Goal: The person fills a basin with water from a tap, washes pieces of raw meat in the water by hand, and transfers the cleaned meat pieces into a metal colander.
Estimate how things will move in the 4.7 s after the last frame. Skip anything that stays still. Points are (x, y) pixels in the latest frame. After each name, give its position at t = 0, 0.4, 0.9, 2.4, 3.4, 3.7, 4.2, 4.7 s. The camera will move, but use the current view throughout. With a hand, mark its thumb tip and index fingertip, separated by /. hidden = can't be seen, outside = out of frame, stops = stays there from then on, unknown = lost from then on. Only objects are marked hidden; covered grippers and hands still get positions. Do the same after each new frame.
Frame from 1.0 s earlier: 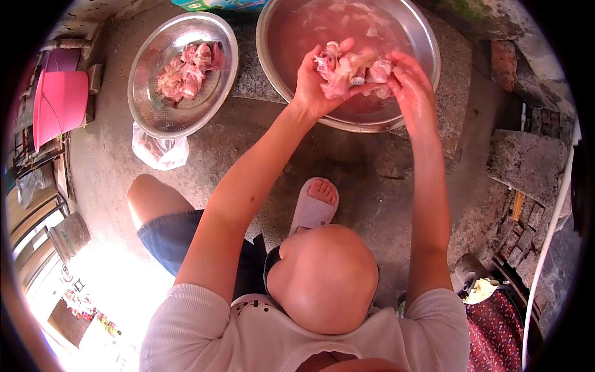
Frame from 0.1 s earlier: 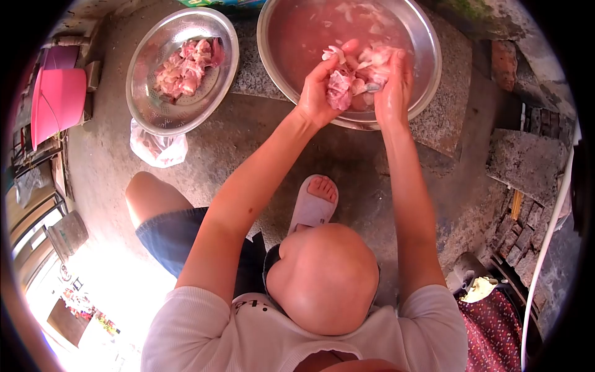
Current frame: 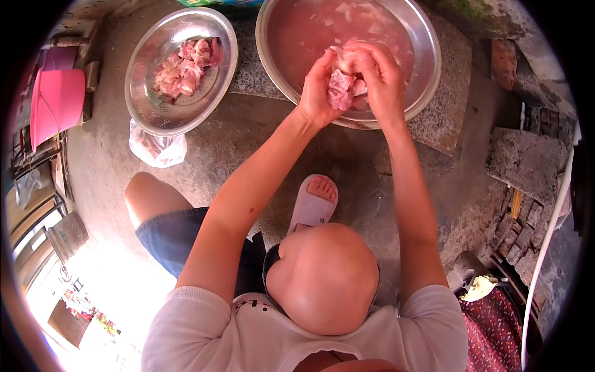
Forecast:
handful of raw meat pieces: (345, 80) (352, 71) (349, 77) (332, 74) (338, 85) (185, 60) (182, 74) hidden
left hand: (329, 57)/(355, 50) (326, 47)/(357, 40) (338, 55)/(357, 52) (297, 45)/(335, 39) (327, 63)/(350, 60) (161, 70)/(175, 55) (303, 31)/(314, 30) (330, 46)/(344, 47)
right hand: (358, 54)/(353, 51) (357, 82)/(364, 75) (388, 69)/(385, 60) (384, 54)/(373, 46) (364, 60)/(360, 56) (414, 60)/(405, 56) (371, 71)/(378, 48) (363, 70)/(361, 48)

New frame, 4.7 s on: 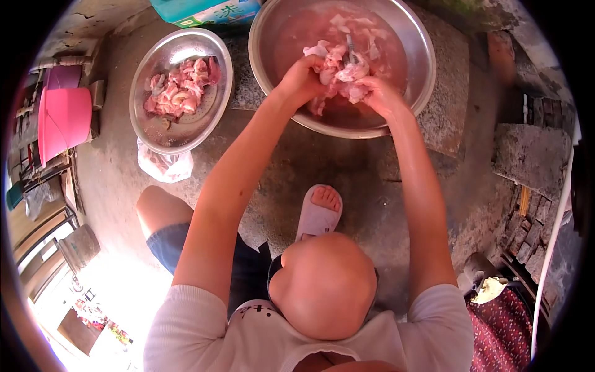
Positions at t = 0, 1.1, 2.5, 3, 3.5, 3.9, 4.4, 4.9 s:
handful of raw meat with a chicken foot: (338, 71) (353, 76) (338, 88) (336, 101) (333, 93) (305, 76) (279, 67) (164, 98)
small piece of raw meat: hidden hidden hidden hidden (382, 49) (375, 55) (354, 54) (319, 83)
left hand: (321, 58)/(335, 57) (311, 56)/(334, 45) (313, 51)/(349, 56) (320, 67)/(345, 71) (295, 61)/(333, 46) (256, 52)/(295, 24) (217, 64)/(246, 25) (176, 78)/(183, 69)
right hand: (355, 80)/(352, 57) (393, 64)/(371, 58) (364, 62)/(356, 51) (350, 72)/(349, 63) (391, 45)/(394, 40) (388, 59)/(381, 49) (351, 49)/(348, 47) (325, 76)/(322, 76)

